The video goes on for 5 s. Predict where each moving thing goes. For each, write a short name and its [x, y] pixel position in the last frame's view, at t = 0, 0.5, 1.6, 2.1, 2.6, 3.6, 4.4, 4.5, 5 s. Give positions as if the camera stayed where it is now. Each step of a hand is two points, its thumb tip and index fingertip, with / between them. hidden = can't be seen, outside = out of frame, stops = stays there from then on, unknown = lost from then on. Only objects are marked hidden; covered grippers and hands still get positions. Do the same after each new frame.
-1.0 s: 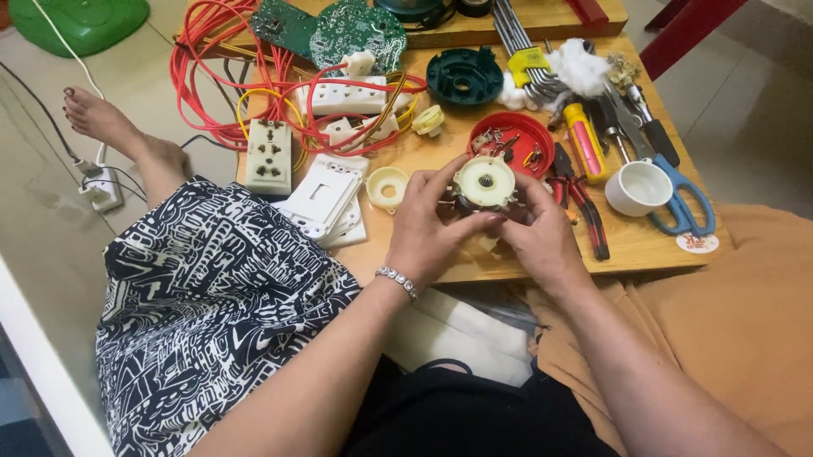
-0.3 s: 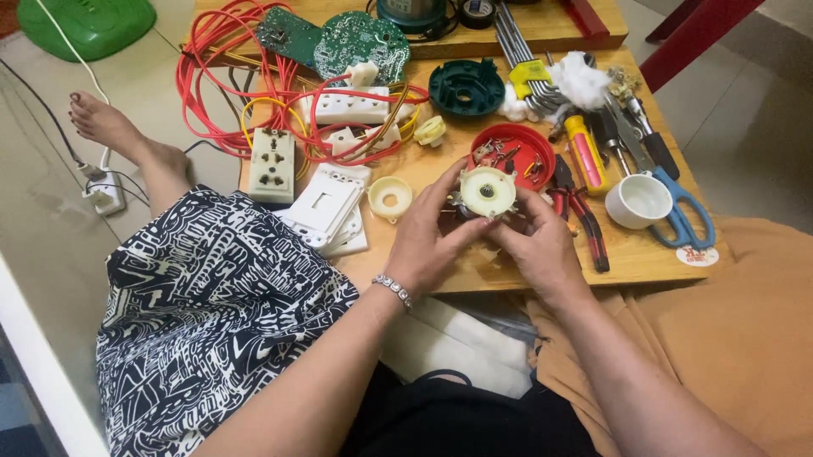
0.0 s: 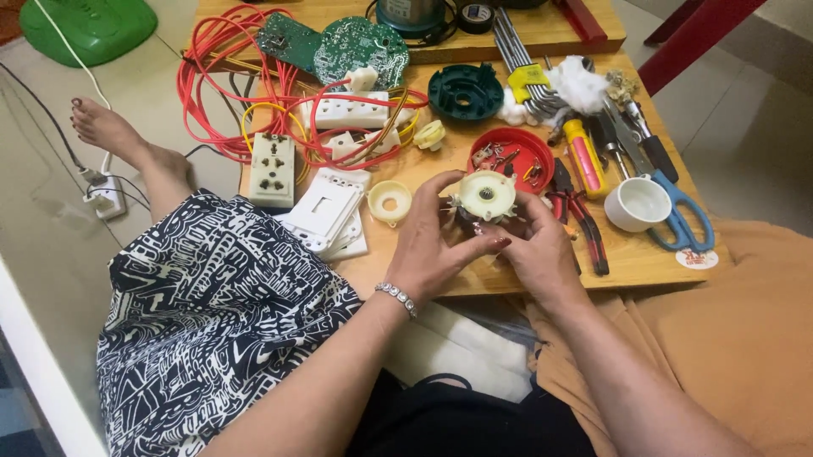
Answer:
small motor with round cream plastic cap: [486, 198] [484, 200] [489, 192] [483, 197] [480, 189] [486, 198] [461, 178] [464, 178] [476, 184]
left hand: [505, 240]/[458, 166] [505, 243]/[460, 168] [497, 232]/[465, 177] [492, 227]/[468, 176] [488, 218]/[466, 173] [484, 225]/[472, 173] [467, 203]/[444, 164] [467, 203]/[446, 165] [475, 207]/[456, 164]
right hand: [482, 230]/[501, 196] [481, 234]/[500, 197] [482, 239]/[504, 194] [488, 248]/[498, 191] [520, 193]/[513, 163] [515, 198]/[512, 171] [533, 215]/[530, 196] [530, 201]/[528, 190] [522, 196]/[520, 193]

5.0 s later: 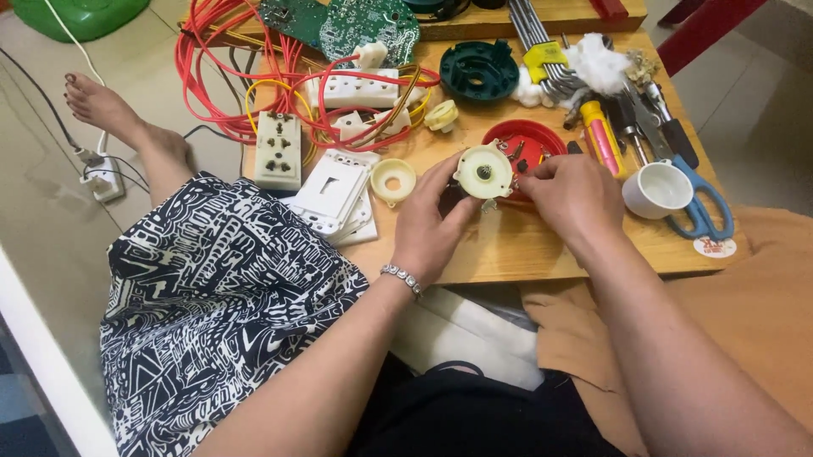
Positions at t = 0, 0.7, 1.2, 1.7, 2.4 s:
small motor with round cream plastic cap: [484, 174] [484, 175] [472, 172] [483, 183] [481, 190]
left hand: [482, 198]/[463, 153] [481, 198]/[463, 153] [467, 196]/[453, 148] [472, 206]/[469, 153] [472, 212]/[469, 158]
right hand: [530, 187]/[528, 184] [530, 184]/[532, 185] [530, 187]/[529, 187] [530, 187]/[530, 188] [507, 177]/[507, 166]

